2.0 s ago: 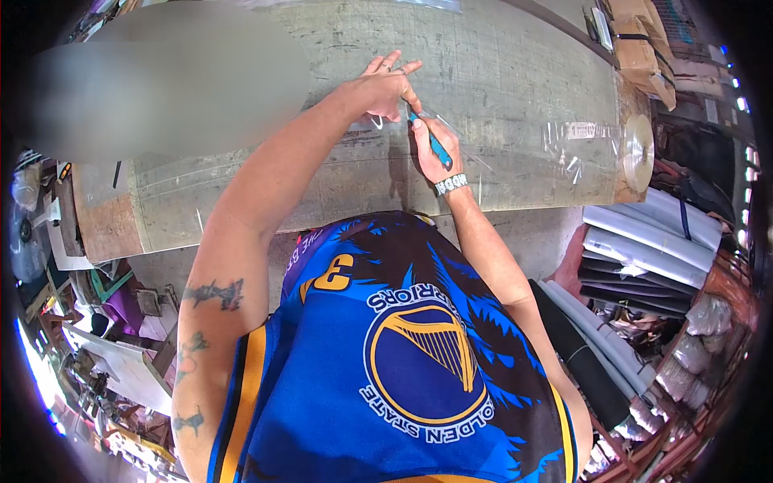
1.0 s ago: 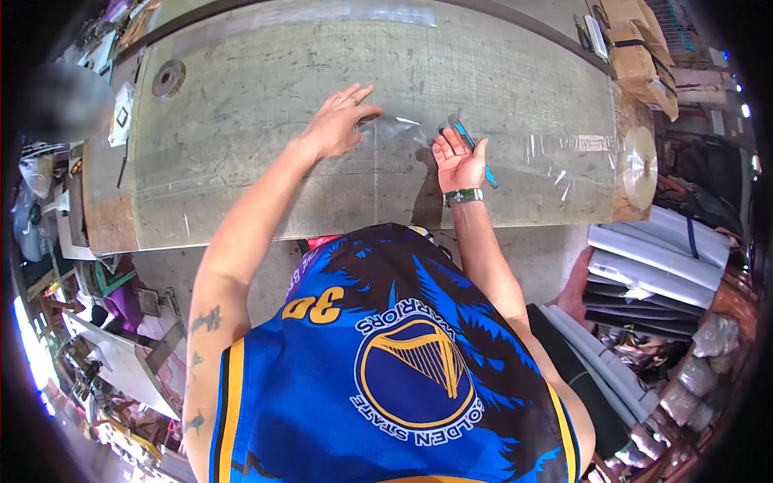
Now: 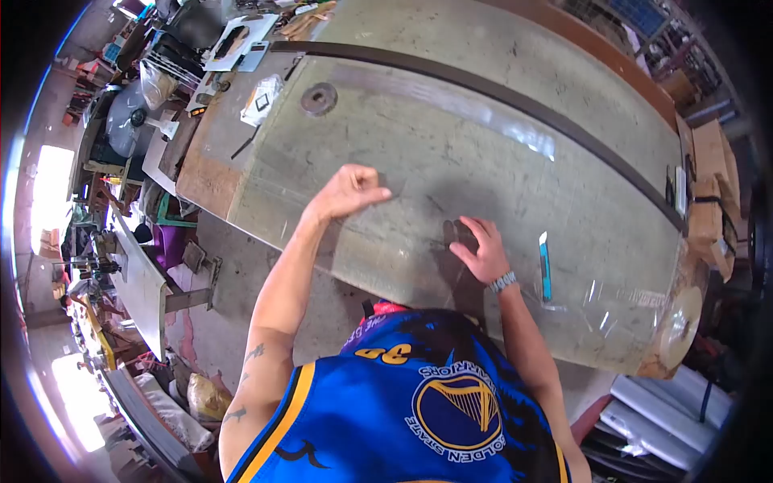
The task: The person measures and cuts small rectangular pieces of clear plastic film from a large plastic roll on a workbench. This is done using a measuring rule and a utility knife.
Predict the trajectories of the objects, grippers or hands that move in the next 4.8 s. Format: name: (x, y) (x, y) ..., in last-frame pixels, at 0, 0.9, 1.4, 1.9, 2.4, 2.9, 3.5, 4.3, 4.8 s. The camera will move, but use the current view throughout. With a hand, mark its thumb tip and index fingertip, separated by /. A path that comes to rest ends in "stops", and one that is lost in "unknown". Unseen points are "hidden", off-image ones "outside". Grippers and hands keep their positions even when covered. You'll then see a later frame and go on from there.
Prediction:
blue utility knife: (545, 268) (545, 268) (545, 268) (545, 266) (545, 263) (552, 252) (569, 220) stops
cut strip of clear plastic film: (362, 203) (437, 101) (446, 117) (446, 116) (447, 101) stops
left hand: (389, 197)/(369, 197) (329, 76)/(326, 75) (347, 68)/(341, 71) (338, 66)/(332, 63) (455, 195)/(457, 175) (457, 262)/(452, 259) (377, 232)/(375, 225) (384, 197)/(378, 200) (341, 199)/(339, 153)
right hand: (460, 241)/(465, 224) (559, 143)/(565, 137) (546, 147)/(553, 151) (555, 153)/(559, 153) (554, 275)/(562, 272) (565, 271)/(568, 268) (411, 269)/(411, 264) (415, 259)/(422, 236) (388, 273)/(390, 269)

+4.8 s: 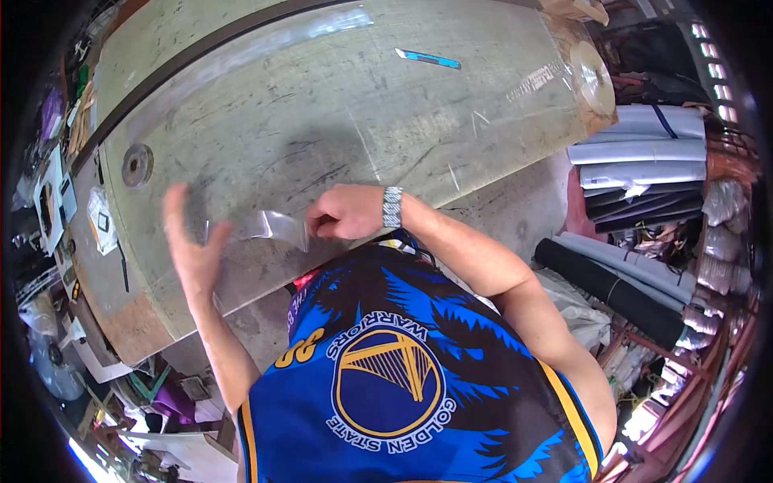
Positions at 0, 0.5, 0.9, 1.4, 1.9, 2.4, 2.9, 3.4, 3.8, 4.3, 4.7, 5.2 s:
left hand: (224, 221)/(183, 186) (297, 248)/(292, 248) (188, 287)/(185, 286) (138, 274)/(135, 272) (134, 262)/(127, 268) (132, 261)/(125, 267) (131, 259)/(129, 261) (133, 258)/(130, 263) (132, 258)/(131, 263) (327, 140)/(336, 119) (348, 138)/(365, 121) (348, 138)/(365, 120)
right hand: (323, 236)/(320, 231) (345, 207)/(344, 203) (327, 183)/(327, 179) (299, 162)/(299, 162) (325, 146)/(326, 146) (329, 147)/(331, 145) (343, 135)/(348, 131) (370, 124)/(377, 117) (371, 125)/(379, 113) (370, 124)/(374, 112) (370, 126)/(369, 106) (446, 71)/(451, 62)

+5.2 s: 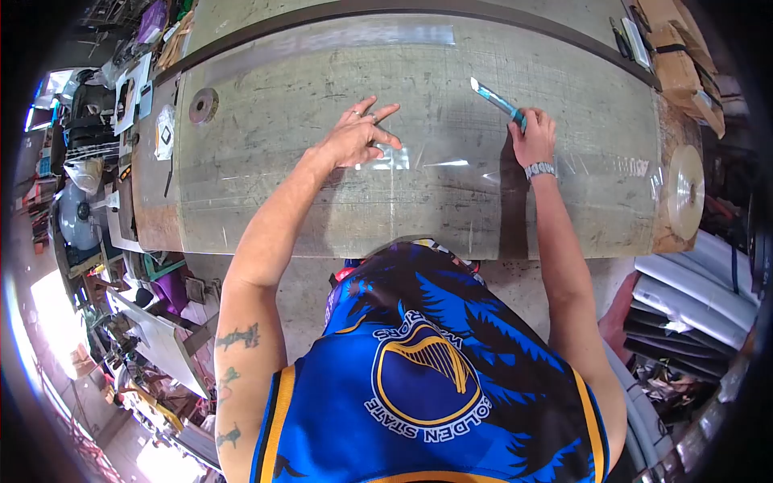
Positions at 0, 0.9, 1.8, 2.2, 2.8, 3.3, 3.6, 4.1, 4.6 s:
blue utility knife: (499, 103) (508, 135) (407, 182) (400, 193) (466, 144) (450, 130) stops
cut strip of clear plastic film: hidden hidden (281, 176) (283, 173) (275, 171) (290, 212) (353, 202) (381, 107) (338, 56)
left hand: (376, 158)/(399, 147) (374, 158)/(394, 145) (372, 155)/(395, 144) (371, 155)/(397, 143) (350, 169)/(346, 138) (385, 202)/(375, 195) (362, 205)/(358, 201) (357, 90)/(363, 44) (333, 36)/(332, 3)
right hand: (514, 124)/(523, 115) (478, 115)/(477, 142) (387, 159)/(392, 156) (384, 172)/(392, 174) (460, 155)/(477, 145) (401, 186)/(405, 149) (429, 158)/(437, 152) (369, 68)/(370, 68) (303, 6)/(302, 0)

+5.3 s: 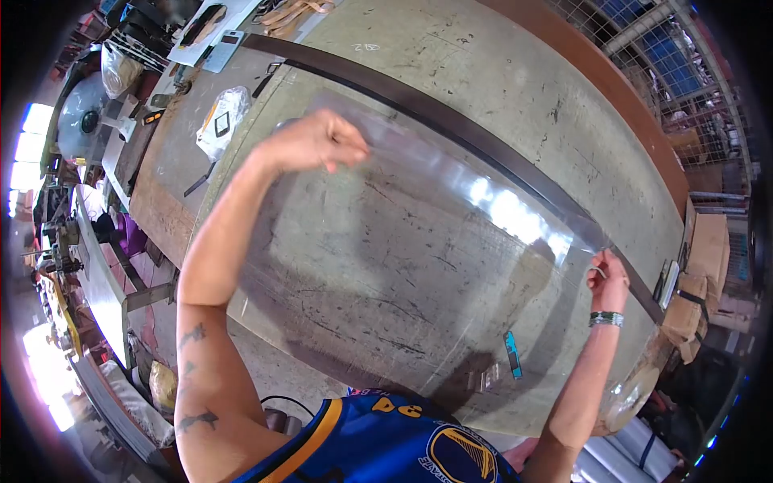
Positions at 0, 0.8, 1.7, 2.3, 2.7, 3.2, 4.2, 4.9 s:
blue utility knife: (512, 354) (512, 354) (512, 354) (517, 355) (537, 332) (550, 335) (546, 330) (440, 327)
left hand: (364, 157)/(364, 156) (324, 102)/(312, 95) (301, 87)/(296, 81) (487, 390)/(491, 379) (442, 385)/(438, 383) (306, 339)/(316, 336) (350, 235)/(348, 224) (310, 272)/(315, 272)
right hand: (610, 251)/(602, 255) (565, 246)/(566, 248) (573, 267)/(573, 264) (514, 370)/(524, 362) (538, 336)/(546, 330) (447, 394)/(453, 382) (544, 355)/(557, 339) (474, 332)/(476, 329)

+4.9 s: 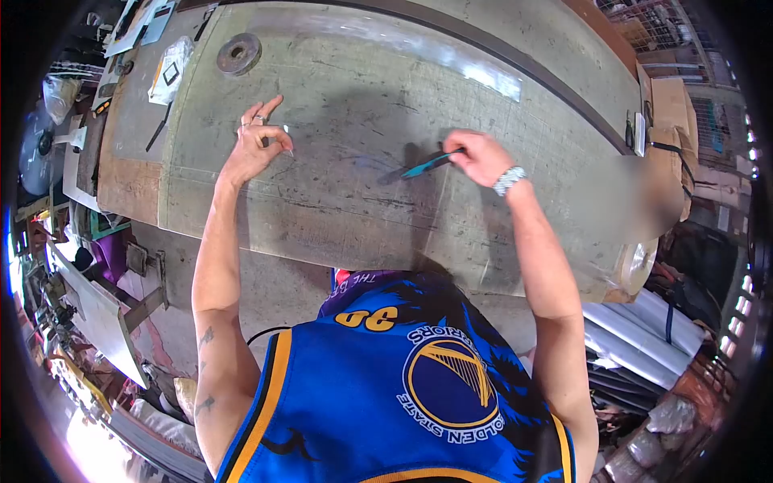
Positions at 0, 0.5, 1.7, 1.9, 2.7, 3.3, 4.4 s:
blue utility knife: (420, 167) (397, 166) stops
large roll of clear plastic film: (638, 262) (638, 262) (638, 262) (638, 262) (640, 258) (636, 257) (628, 248)
left hand: (278, 149)/(283, 146) (272, 143)/(274, 143) (590, 312)/(594, 303) (621, 292)/(623, 282) (640, 259)/(638, 245) (648, 253)/(651, 230) (621, 269)/(623, 260)
right hand: (455, 157)/(455, 151) (464, 176)/(460, 162) (477, 387)/(479, 386) (519, 370)/(513, 367) (656, 277)/(658, 273) (654, 260)/(653, 259) (642, 278)/(636, 281)

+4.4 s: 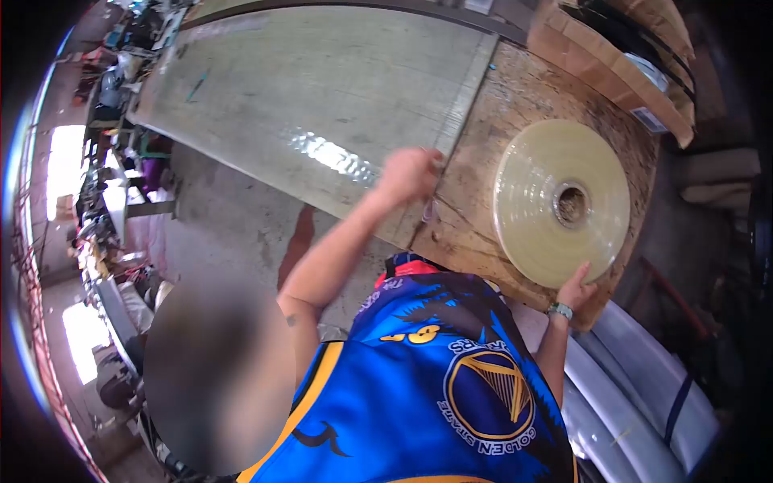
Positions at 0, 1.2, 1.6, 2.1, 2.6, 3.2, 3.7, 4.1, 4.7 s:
left hand: (429, 174)/(438, 158) (514, 148)/(495, 111) (548, 158)/(528, 121) (603, 162)/(605, 136) (451, 165)/(458, 141) (374, 117)/(379, 89) (342, 104)/(345, 101) (439, 138)/(440, 101) (550, 163)/(526, 129)
right hand: (587, 262)/(586, 277) (630, 231)/(645, 233) (615, 181)/(624, 170) (600, 254)/(606, 259) (601, 257)/(607, 265) (596, 264)/(595, 279) (589, 262)/(591, 276) (605, 253)/(620, 264) (610, 213)/(624, 209)

